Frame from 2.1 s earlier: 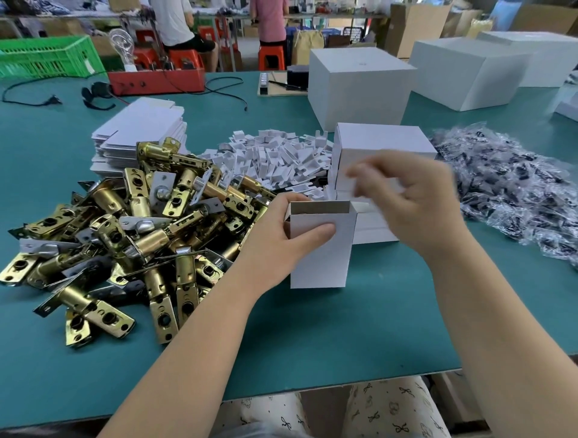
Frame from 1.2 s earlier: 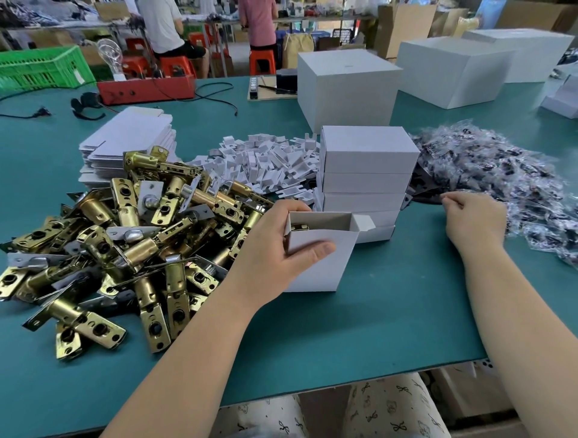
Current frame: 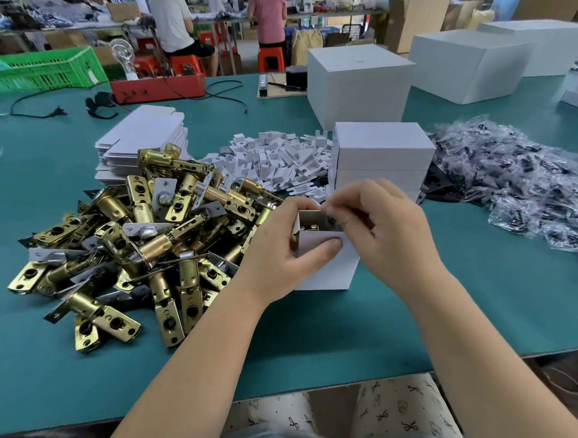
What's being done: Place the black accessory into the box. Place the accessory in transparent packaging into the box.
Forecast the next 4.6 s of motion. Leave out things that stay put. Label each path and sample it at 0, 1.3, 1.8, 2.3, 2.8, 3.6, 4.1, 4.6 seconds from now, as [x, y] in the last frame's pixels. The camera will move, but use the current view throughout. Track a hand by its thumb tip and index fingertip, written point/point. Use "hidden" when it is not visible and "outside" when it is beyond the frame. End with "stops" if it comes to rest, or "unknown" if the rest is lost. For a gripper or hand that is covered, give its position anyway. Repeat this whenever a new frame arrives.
small clear bag of hardware: [332, 219] [333, 237] [333, 237] hidden hidden hidden hidden hidden
left hand: [339, 237]/[326, 210] [284, 219]/[299, 185] [286, 236]/[293, 171] [306, 220]/[328, 204] [326, 236]/[330, 207] [316, 222]/[336, 213] [319, 231]/[327, 209] [311, 226]/[316, 208]
right hand: [334, 206]/[334, 199] [369, 205]/[337, 214] [329, 212]/[325, 193] [342, 213]/[332, 206] [337, 224]/[340, 207] [352, 212]/[338, 208] [332, 232]/[339, 212] [306, 263]/[341, 198]

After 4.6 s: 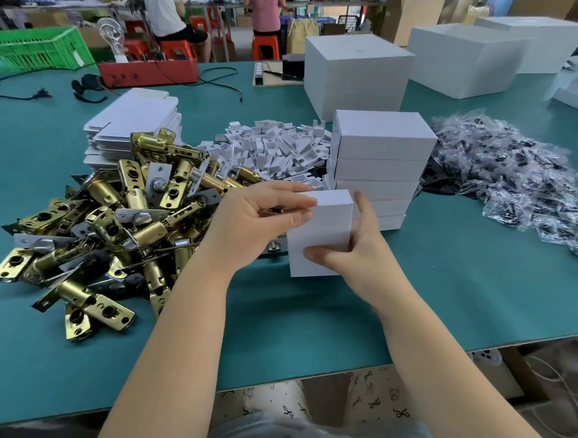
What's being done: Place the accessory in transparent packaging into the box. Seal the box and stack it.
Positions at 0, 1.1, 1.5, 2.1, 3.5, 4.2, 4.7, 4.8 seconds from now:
small white cardboard box: [320, 234] [336, 217] [389, 238] [401, 241] [380, 226] [381, 230] [369, 226] [369, 226]
white folding cardboard box: [134, 110] [134, 110] [134, 110] [134, 110] [134, 110] [134, 110] [158, 99] [157, 99]
left hand: [312, 214]/[318, 195] [293, 184]/[307, 197] [352, 260]/[350, 229] [363, 261]/[348, 221] [350, 232]/[328, 201] [311, 206]/[318, 210] [165, 103]/[132, 104] [156, 116]/[129, 111]
right hand: [305, 252]/[341, 188] [347, 216]/[369, 184] [398, 229]/[409, 224] [376, 268]/[391, 231] [364, 242]/[376, 195] [395, 208]/[400, 200] [395, 210]/[396, 203] [396, 211]/[396, 204]

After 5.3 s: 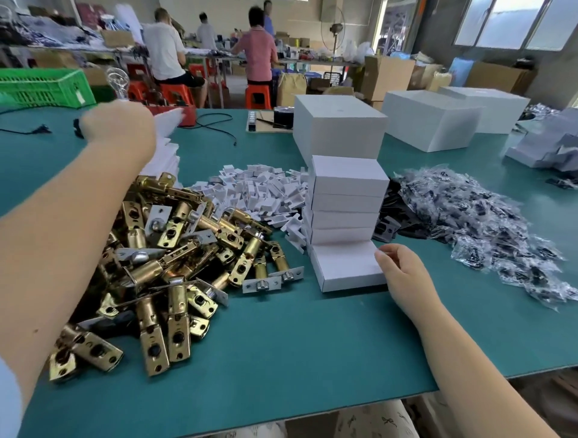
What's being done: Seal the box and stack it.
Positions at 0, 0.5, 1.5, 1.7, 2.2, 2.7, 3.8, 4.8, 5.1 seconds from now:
white folding cardboard box: [164, 125] [272, 190] [317, 259] [310, 241] [324, 248] [310, 267] [321, 301] [321, 261] [327, 272]
left hand: [123, 128]/[121, 127] [248, 232]/[242, 211] [302, 304]/[307, 251] [300, 286]/[296, 245] [300, 291]/[309, 240] [304, 272]/[309, 278] [281, 249]/[311, 268] [288, 254]/[319, 263] [305, 274]/[291, 232]
right hand: [377, 250]/[378, 245] [334, 248]/[332, 234] [325, 287]/[330, 238] [314, 295]/[320, 234] [324, 286]/[347, 225] [310, 305]/[310, 243] [333, 260]/[349, 284] [336, 258]/[338, 239] [345, 268]/[332, 239]

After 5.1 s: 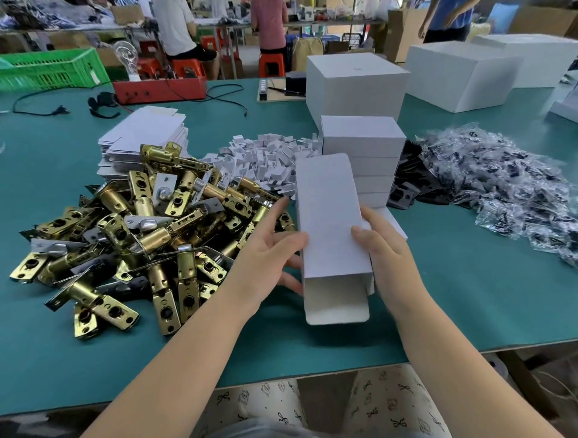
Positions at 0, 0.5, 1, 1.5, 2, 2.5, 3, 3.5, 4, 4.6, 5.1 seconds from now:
white folding cardboard box: [332, 235] [334, 263] [334, 261] [335, 274] [330, 276] [299, 264] [336, 288] [340, 286] [332, 291] [315, 302] [310, 300]
left hand: [311, 239]/[297, 196] [315, 252]/[312, 202] [320, 251]/[317, 203] [309, 246]/[324, 226] [308, 245]/[323, 224] [301, 234]/[322, 250] [314, 232]/[337, 246] [314, 245]/[320, 226] [318, 244]/[313, 214] [311, 244]/[314, 231] [312, 243]/[320, 224]
right hand: [354, 232]/[341, 203] [348, 222]/[339, 195] [347, 220]/[346, 202] [340, 229]/[342, 220] [340, 232]/[332, 233] [310, 252]/[307, 226] [333, 228]/[330, 223] [344, 223]/[341, 229] [342, 229]/[350, 201] [337, 230]/[340, 243] [341, 222]/[316, 230]

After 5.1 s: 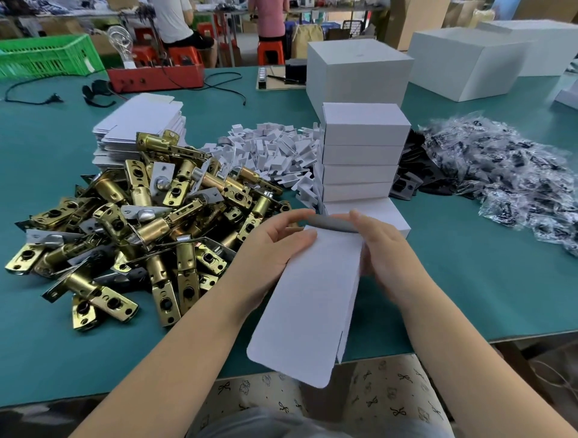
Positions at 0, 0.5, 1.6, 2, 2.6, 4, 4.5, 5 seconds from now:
white folding cardboard box: [312, 291] [323, 295] [314, 202] [314, 207] [316, 209] [313, 207] [329, 194] [319, 230]
left hand: [313, 233]/[322, 214] [317, 241]/[328, 217] [309, 216]/[303, 200] [292, 214]/[298, 204] [296, 218]/[303, 204] [287, 207]/[290, 206] [312, 220]/[284, 176] [318, 234]/[302, 169]
right hand: [343, 211]/[318, 220] [334, 235]/[320, 221] [367, 206]/[364, 187] [386, 195]/[363, 193] [384, 198]/[375, 180] [316, 243]/[348, 184] [346, 219]/[347, 199] [334, 240]/[347, 180]

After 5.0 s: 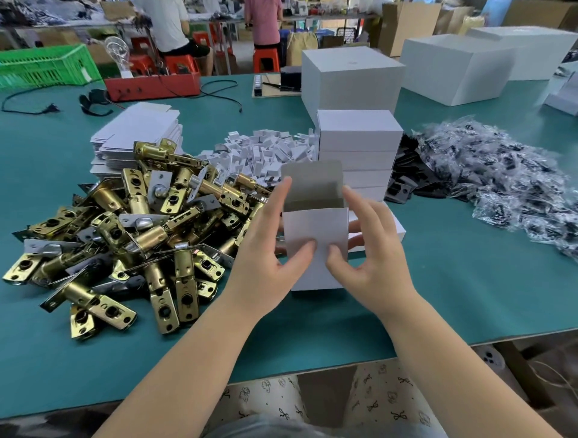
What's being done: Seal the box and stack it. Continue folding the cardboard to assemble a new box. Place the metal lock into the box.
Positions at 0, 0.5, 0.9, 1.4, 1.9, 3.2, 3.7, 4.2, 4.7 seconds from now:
brass door latch: [161, 231] [161, 231] [161, 231] [161, 231] [161, 231] [161, 231] [165, 224] [154, 199] [238, 152]
left hand: [314, 239]/[297, 176] [308, 243]/[279, 173] [292, 222]/[275, 185] [307, 230]/[277, 177] [307, 237]/[290, 184] [287, 205]/[285, 190] [185, 221]/[174, 204] [165, 196]/[154, 184] [228, 132]/[226, 120]
right hand: [330, 244]/[341, 186] [321, 248]/[334, 195] [334, 234]/[349, 220] [344, 223]/[342, 196] [317, 247]/[338, 180] [309, 234]/[318, 210] stops

